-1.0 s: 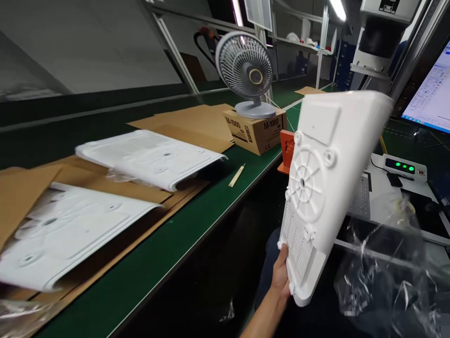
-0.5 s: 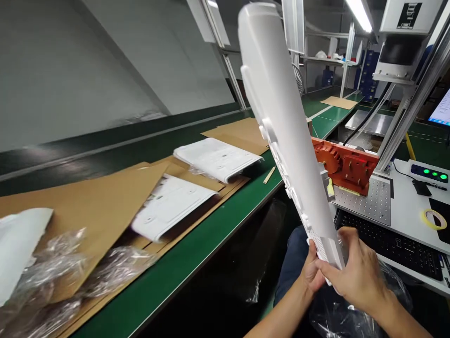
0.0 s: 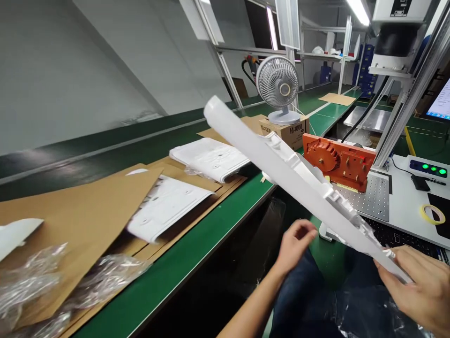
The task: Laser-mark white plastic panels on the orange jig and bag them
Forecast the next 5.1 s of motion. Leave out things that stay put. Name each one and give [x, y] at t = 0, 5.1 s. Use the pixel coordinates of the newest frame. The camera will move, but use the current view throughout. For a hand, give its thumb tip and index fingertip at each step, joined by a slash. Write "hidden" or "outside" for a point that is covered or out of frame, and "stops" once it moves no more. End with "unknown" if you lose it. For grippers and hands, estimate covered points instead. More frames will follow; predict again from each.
white plastic vented panel: [309, 192] [346, 260]
left hand: [308, 226]/[303, 218] [277, 226]/[275, 221]

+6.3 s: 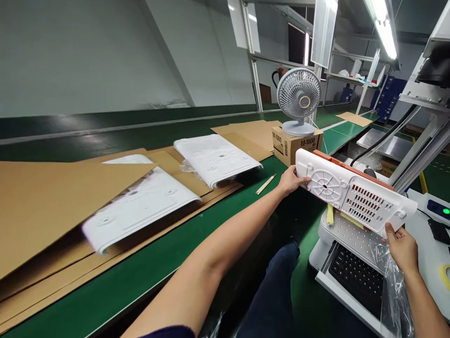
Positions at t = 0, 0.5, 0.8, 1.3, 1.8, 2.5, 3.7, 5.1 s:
clear plastic bag: [394, 291] [388, 278] [385, 276] [382, 284] [385, 306] [389, 321] outside outside
left hand: [311, 180]/[301, 169] [312, 178]/[303, 168] [313, 173]/[304, 165] [312, 173]/[303, 163] [313, 174]/[301, 156] [324, 173]/[322, 155] [291, 283]/[291, 273] outside
right hand: [385, 222]/[384, 228] [383, 217]/[382, 225] [382, 216]/[381, 227] [380, 215]/[380, 223] [381, 217]/[385, 221] [386, 215]/[391, 216] [420, 333]/[417, 326] outside/[408, 329]

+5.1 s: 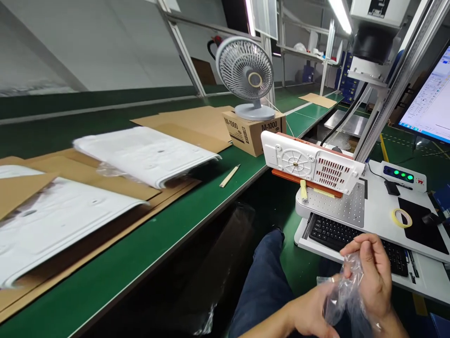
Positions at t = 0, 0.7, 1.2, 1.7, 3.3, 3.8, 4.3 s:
clear plastic bag: [346, 299] [352, 315] [298, 284] [289, 291] [324, 269] [323, 265] [330, 254]
left hand: outside/[356, 290] outside/[357, 302] [295, 264]/[298, 240] [290, 270]/[294, 247] [328, 299]/[327, 243] [318, 270]/[322, 241] [310, 277]/[315, 244]

